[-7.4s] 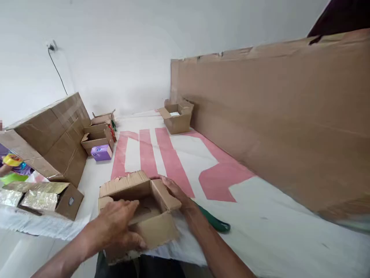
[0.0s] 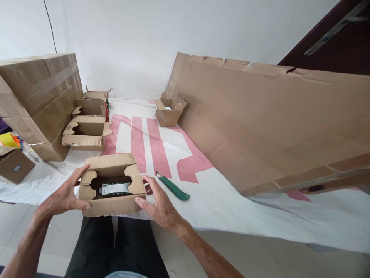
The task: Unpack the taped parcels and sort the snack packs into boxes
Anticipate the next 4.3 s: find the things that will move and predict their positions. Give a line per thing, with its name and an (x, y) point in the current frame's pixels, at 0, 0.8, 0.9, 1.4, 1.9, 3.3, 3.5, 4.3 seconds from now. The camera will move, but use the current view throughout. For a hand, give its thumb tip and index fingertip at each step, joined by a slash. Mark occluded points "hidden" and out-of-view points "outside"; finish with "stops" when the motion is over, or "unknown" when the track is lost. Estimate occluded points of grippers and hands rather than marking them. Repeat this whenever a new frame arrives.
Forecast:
green and white drink carton: (114, 189) (111, 188) (111, 188) (115, 166) (104, 158) (109, 150) (105, 152) (104, 143)
left hand: (93, 204)/(91, 163) (95, 207)/(88, 163) (96, 207)/(88, 163) (94, 193)/(87, 162) (112, 178)/(111, 157) (102, 165)/(101, 149) (95, 144)/(94, 137) (108, 153)/(109, 142)
right hand: (138, 196)/(137, 177) (123, 188)/(121, 188) (123, 189)/(121, 188) (119, 168)/(121, 160) (106, 148)/(105, 141) (114, 147)/(114, 139) (107, 162)/(111, 159) (104, 150)/(98, 141)

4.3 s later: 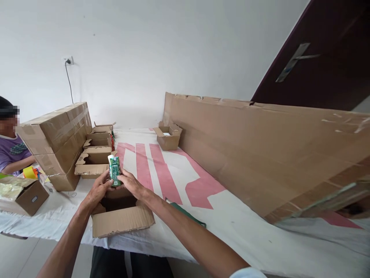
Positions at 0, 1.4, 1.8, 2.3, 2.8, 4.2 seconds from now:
open empty cardboard box: (94, 164) (94, 164) (94, 164) (94, 164) (94, 164) (105, 150)
taped cardboard parcel: (121, 208) (124, 213) (128, 215) (141, 217) (146, 208) (150, 208)
green and white drink carton: (114, 170) (100, 162) (95, 173) (103, 177) hidden (103, 166)
left hand: (118, 179)/(119, 169) (108, 175)/(104, 163) (86, 180)/(93, 173) (99, 180)/(100, 178) unknown
right hand: (114, 177)/(109, 169) (129, 187)/(124, 169) (149, 201)/(140, 195) (159, 202)/(150, 192) (165, 200)/(158, 189) (170, 202)/(164, 190)

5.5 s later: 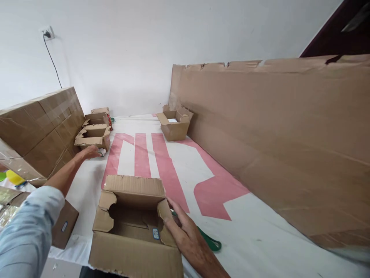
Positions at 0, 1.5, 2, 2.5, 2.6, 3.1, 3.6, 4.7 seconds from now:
taped cardboard parcel: (136, 225) (84, 159) stops
taped cardboard parcel: (59, 220) (59, 220) (87, 218) (117, 215) (117, 216) (117, 216) (122, 217) (124, 221)
green utility knife: (207, 239) (187, 226) (192, 235) (192, 235) (192, 235) (192, 235) (178, 226) (57, 249)
left hand: (110, 158)/(109, 154) (66, 181)/(67, 168) unknown
right hand: (163, 214)/(161, 196) (188, 235)/(190, 226) unknown

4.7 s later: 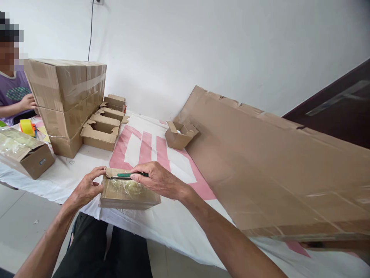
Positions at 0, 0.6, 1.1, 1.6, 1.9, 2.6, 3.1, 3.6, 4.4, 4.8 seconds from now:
green utility knife: (131, 175) (123, 173) (167, 178) (173, 204) (185, 215) stops
left hand: (110, 185)/(114, 174) (107, 182)/(112, 176) (105, 181)/(112, 174) (113, 183)/(117, 172) (115, 184)/(118, 172) (117, 193)/(117, 166) (118, 201)/(117, 161) (112, 202)/(114, 164) (112, 205)/(120, 184) (114, 205)/(117, 184)
right hand: (132, 175)/(130, 183) (123, 171)/(137, 177) (166, 177)/(172, 182) (173, 206)/(170, 201) (162, 189)/(159, 180) (150, 190)/(154, 175) (142, 206)/(147, 189) (137, 208)/(141, 192) (138, 188)/(139, 183) (160, 177)/(157, 181)

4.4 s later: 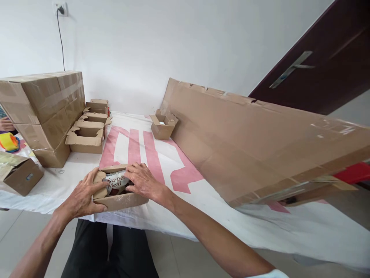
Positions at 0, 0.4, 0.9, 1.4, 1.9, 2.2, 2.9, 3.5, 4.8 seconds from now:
taped cardboard parcel: (119, 189) (121, 190) (119, 186) (118, 189) (127, 190) (126, 188) (126, 188) (126, 188) (122, 176)
white Super Meal snack pack: (116, 183) (116, 183) (113, 183) (110, 188) (128, 152) (122, 152) (110, 138) (112, 144) (78, 154)
left hand: (103, 207)/(109, 186) (105, 207)/(105, 186) (104, 204)/(98, 176) (106, 203)/(96, 170) (106, 190)/(108, 175) (107, 166)/(105, 155) (106, 149)/(102, 145) (107, 153)/(103, 149) (80, 162)/(77, 157)
right hand: (127, 185)/(127, 181) (144, 171)/(142, 175) (131, 180)/(130, 176) (129, 181)/(130, 182) (145, 135)/(149, 141) (138, 129)/(141, 137) (119, 146)/(120, 147) (117, 149)/(120, 150) (140, 171)/(133, 165)

